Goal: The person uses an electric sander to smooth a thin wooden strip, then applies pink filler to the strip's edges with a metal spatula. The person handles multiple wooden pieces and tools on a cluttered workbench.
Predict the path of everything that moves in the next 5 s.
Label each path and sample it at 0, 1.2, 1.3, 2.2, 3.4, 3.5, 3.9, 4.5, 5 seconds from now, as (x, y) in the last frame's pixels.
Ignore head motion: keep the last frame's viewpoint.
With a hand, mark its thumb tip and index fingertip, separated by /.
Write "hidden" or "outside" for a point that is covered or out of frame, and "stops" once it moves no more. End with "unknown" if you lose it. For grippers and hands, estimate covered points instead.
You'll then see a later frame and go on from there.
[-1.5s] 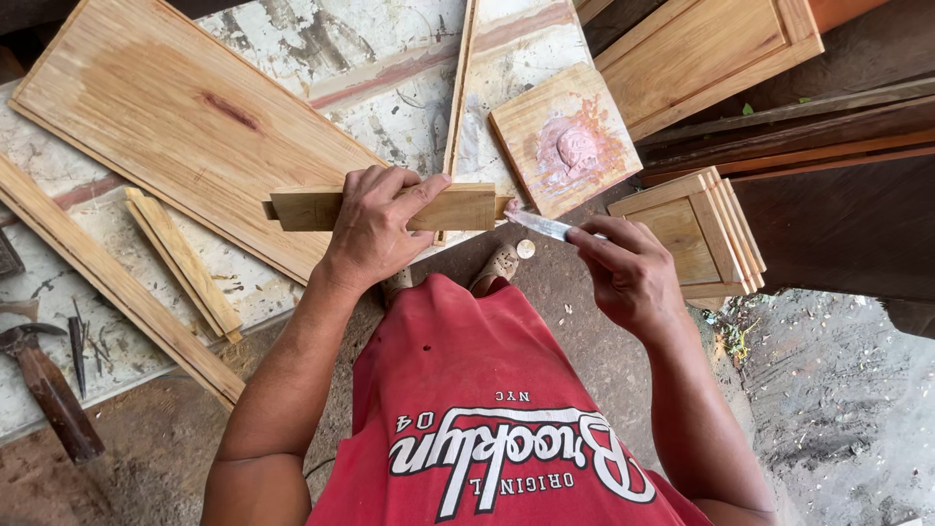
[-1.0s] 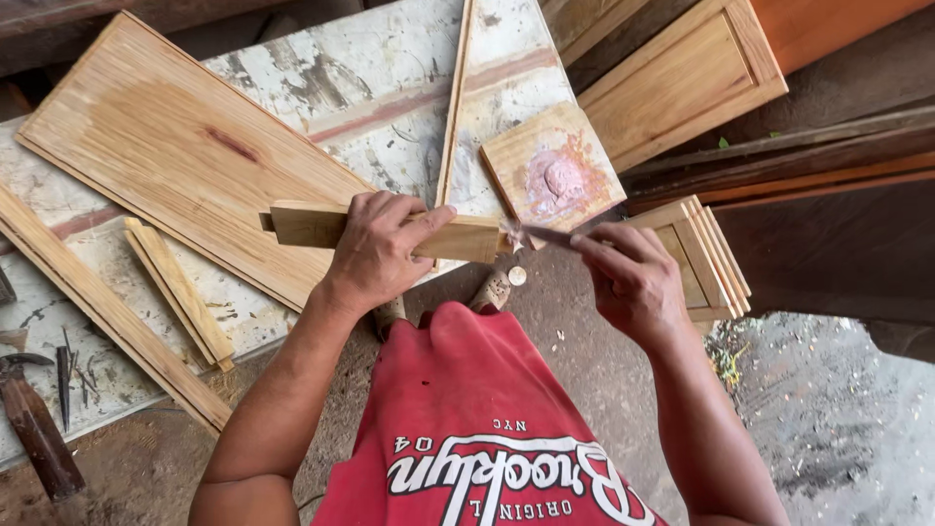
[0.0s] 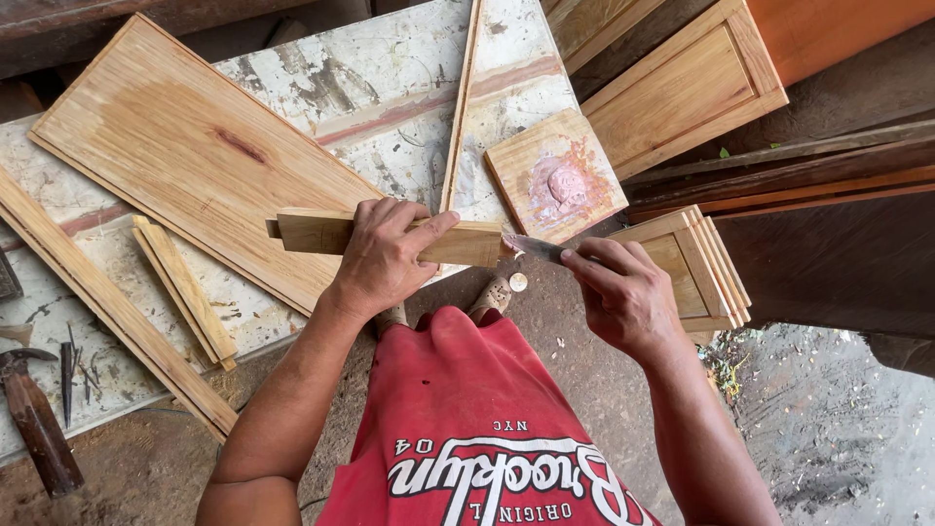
short wooden rail with tenons: (390, 237) (395, 241) (394, 244) (410, 236) (440, 234) (434, 237) (427, 255) (452, 240) (401, 264)
metal spatula: (558, 254) (560, 252) (556, 254) (511, 258) (526, 246) (572, 218) (576, 196) (557, 247) (522, 275)
left hand: (435, 265)/(456, 218) (433, 264)/(454, 218) (434, 263)/(454, 218) (441, 247)/(441, 196) (464, 240)/(456, 188) (468, 237)/(447, 185) (465, 246)/(421, 228) (453, 250)/(453, 204) (420, 267)/(420, 210)
right hand: (581, 272)/(567, 257) (583, 267)/(569, 252) (577, 271)/(563, 255) (527, 284)/(523, 260) (567, 260)/(553, 240) (585, 241)/(575, 228) (600, 207)/(586, 200) (585, 260)/(573, 242) (548, 297)/(537, 276)

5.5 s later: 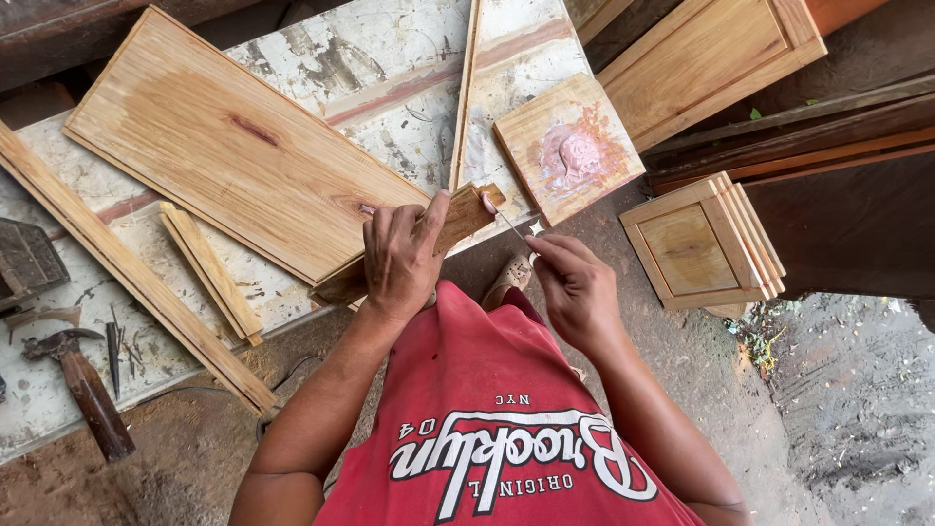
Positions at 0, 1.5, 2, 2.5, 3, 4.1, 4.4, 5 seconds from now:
short wooden rail with tenons: (409, 245) (417, 250) (425, 247) (452, 237) (360, 214) (350, 183) (329, 170) (316, 168)
metal spatula: (523, 240) (561, 219) (574, 213) (596, 211) (579, 193) (522, 251) (502, 257) (484, 266)
left hand: (433, 240)/(442, 190) (454, 255)/(471, 200) (459, 255)/(479, 199) (485, 238)/(501, 182) (352, 182)/(352, 164) (346, 168)/(356, 162) (336, 163)/(332, 152) (335, 164)/(317, 150)
right hand: (536, 263)/(527, 243) (583, 227)/(571, 215) (599, 218)/(585, 205) (627, 218)/(610, 206) (610, 200)/(594, 190) (536, 263)/(525, 244) (527, 275)/(511, 258) (502, 285)/(489, 267)

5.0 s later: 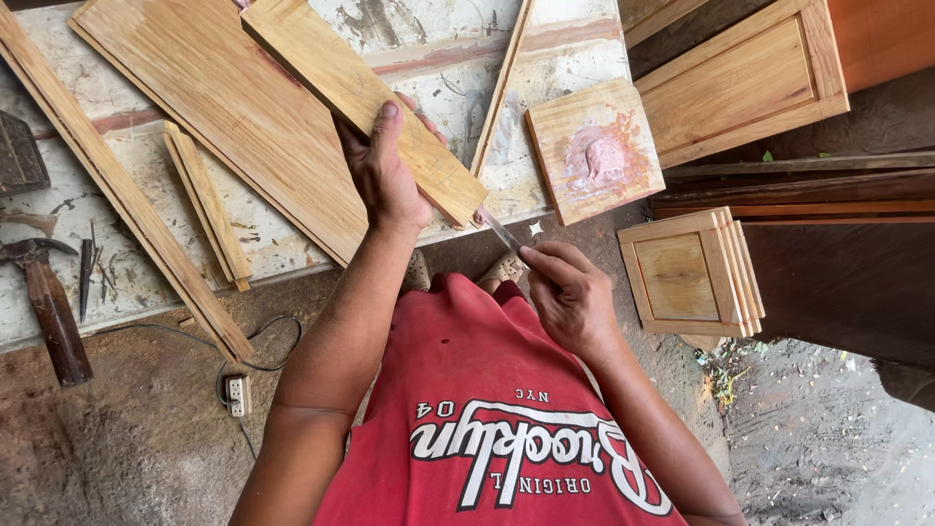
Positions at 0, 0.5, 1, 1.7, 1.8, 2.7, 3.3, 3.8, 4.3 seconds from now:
short wooden rail with tenons: (365, 108) (449, 129) (482, 144) (475, 147) (475, 148) (435, 165) (461, 170) (502, 177) (476, 169)
metal spatula: (517, 248) (547, 246) (546, 217) (540, 237) (543, 235) (626, 204) (619, 195) (624, 191) (601, 218)
left hand: (388, 108)/(369, 89) (446, 95)/(427, 73) (482, 115)/(480, 96) (474, 113)/(487, 111) (475, 113)/(487, 114) (413, 126)/(432, 124) (473, 182)/(446, 171) (527, 184)/(488, 180) (508, 177)/(465, 166)
right hand: (532, 271)/(523, 251) (568, 264)/(558, 242) (570, 233)/(560, 218) (565, 249)/(555, 234) (569, 248)/(556, 235) (635, 226)/(635, 210) (633, 208)/(628, 197) (629, 213)/(632, 191) (610, 250)/(608, 219)

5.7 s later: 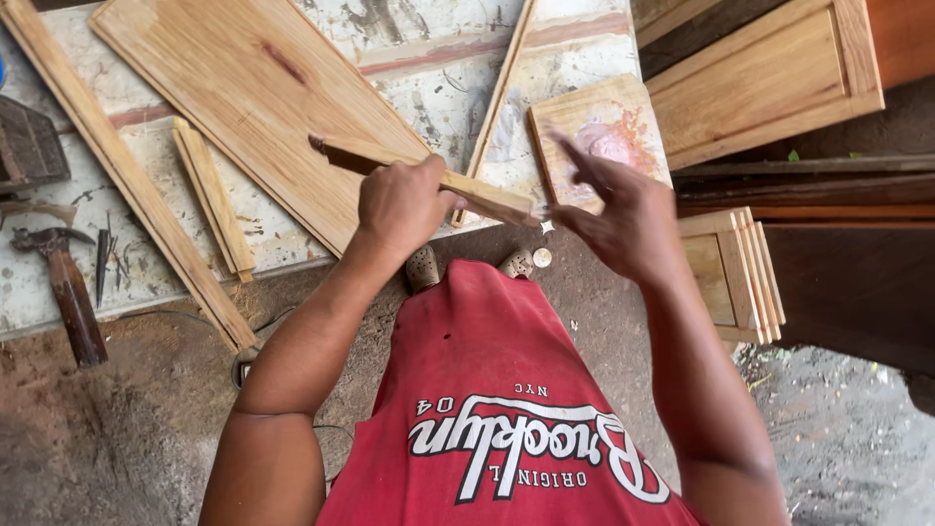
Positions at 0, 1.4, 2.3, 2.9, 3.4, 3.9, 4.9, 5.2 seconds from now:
short wooden rail with tenons: (427, 181) (421, 195) (408, 192) (405, 188) (422, 199) (461, 198) (512, 187) (519, 184)
metal spatula: (576, 155) (590, 235) (585, 224) (582, 237) (615, 197) (610, 195) (634, 182) (637, 187)
left hand: (467, 200)/(436, 183) (443, 222)/(458, 175) (435, 216)/(453, 171) (445, 204)/(439, 163) (453, 207)/(435, 162) (484, 204)/(463, 166) (529, 199)/(516, 156) (531, 197)/(518, 154)
right hand: (552, 219)/(567, 155) (600, 257)/(597, 237) (607, 241)/(597, 226) (601, 253)/(594, 239) (631, 214)/(623, 200) (628, 207)/(617, 195) (654, 214)/(647, 185) (656, 216)/(651, 192)

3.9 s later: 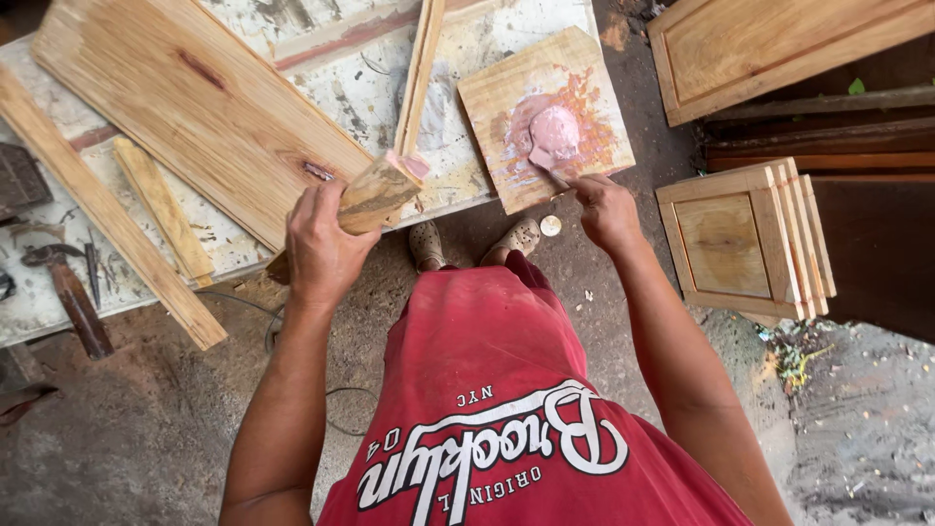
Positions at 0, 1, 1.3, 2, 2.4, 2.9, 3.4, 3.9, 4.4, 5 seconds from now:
short wooden rail with tenons: (351, 215) (399, 210) (407, 207) (271, 189) (267, 195) (261, 172) (242, 156) (235, 148) (224, 122) (266, 10)
metal spatula: (562, 178) (500, 203) (506, 207) (564, 190) (552, 184) (558, 180) (548, 224) (555, 211) (546, 200) (555, 225)
left hand: (382, 216)/(346, 182) (422, 212)/(389, 172) (423, 209)/(390, 170) (274, 151)/(271, 158) (275, 194)/(275, 164) (290, 177)/(254, 136) (307, 150)/(221, 112) (301, 180)/(235, 123) (266, 165)/(228, 121) outside
right hand: (584, 191)/(571, 178) (530, 236)/(512, 206) (534, 237)/(520, 212) (575, 204)/(573, 193) (576, 194)/(566, 184) (570, 192)/(565, 184) (556, 235)/(553, 224) (559, 222)/(558, 214) (552, 216)/(551, 210) (559, 236)/(560, 229)

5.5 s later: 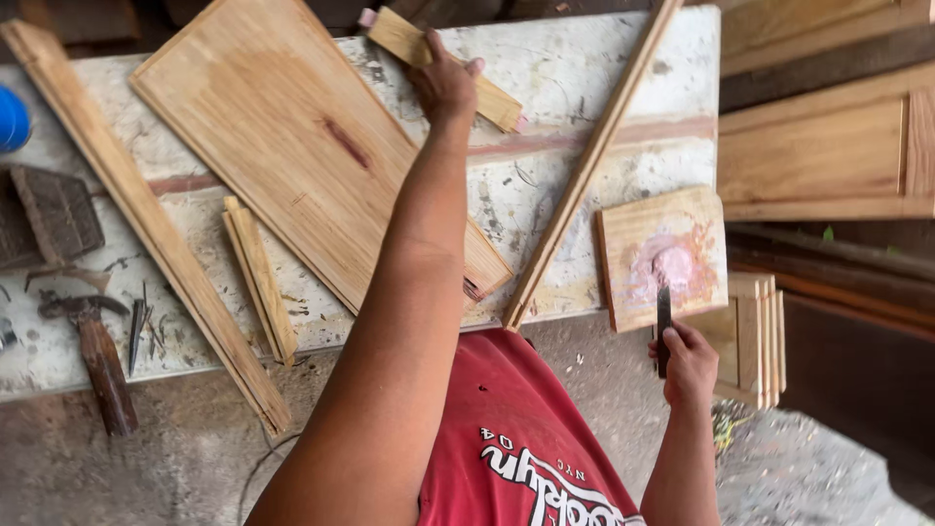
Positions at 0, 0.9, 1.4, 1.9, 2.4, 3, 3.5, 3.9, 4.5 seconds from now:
short wooden rail with tenons: (444, 70) hidden hidden (505, 94) stops
metal spatula: (663, 317) (670, 265) (662, 290) (684, 311) (651, 384) (651, 403) (662, 388) (654, 391) (695, 283)
short wooden rail with tenons: (260, 279) (237, 254) (274, 306) (505, 357) (490, 385) (468, 387) (462, 381) (465, 375) (494, 334)
left hand: (476, 56)/(423, 21) (275, 276)/(238, 267) (191, 301)/(239, 276) (495, 366)/(477, 318) (514, 376)/(536, 329) (505, 373)/(529, 336) (506, 375)/(531, 340) (506, 366)/(530, 329) (497, 336)/(472, 288)
right hand: (667, 330)/(666, 321) (680, 298)/(680, 292) (669, 309)/(671, 298) (692, 323)/(685, 310) (663, 402)/(664, 382) (670, 411)/(661, 401) (686, 401)/(679, 397) (682, 404)/(665, 395) (712, 299)/(709, 289)

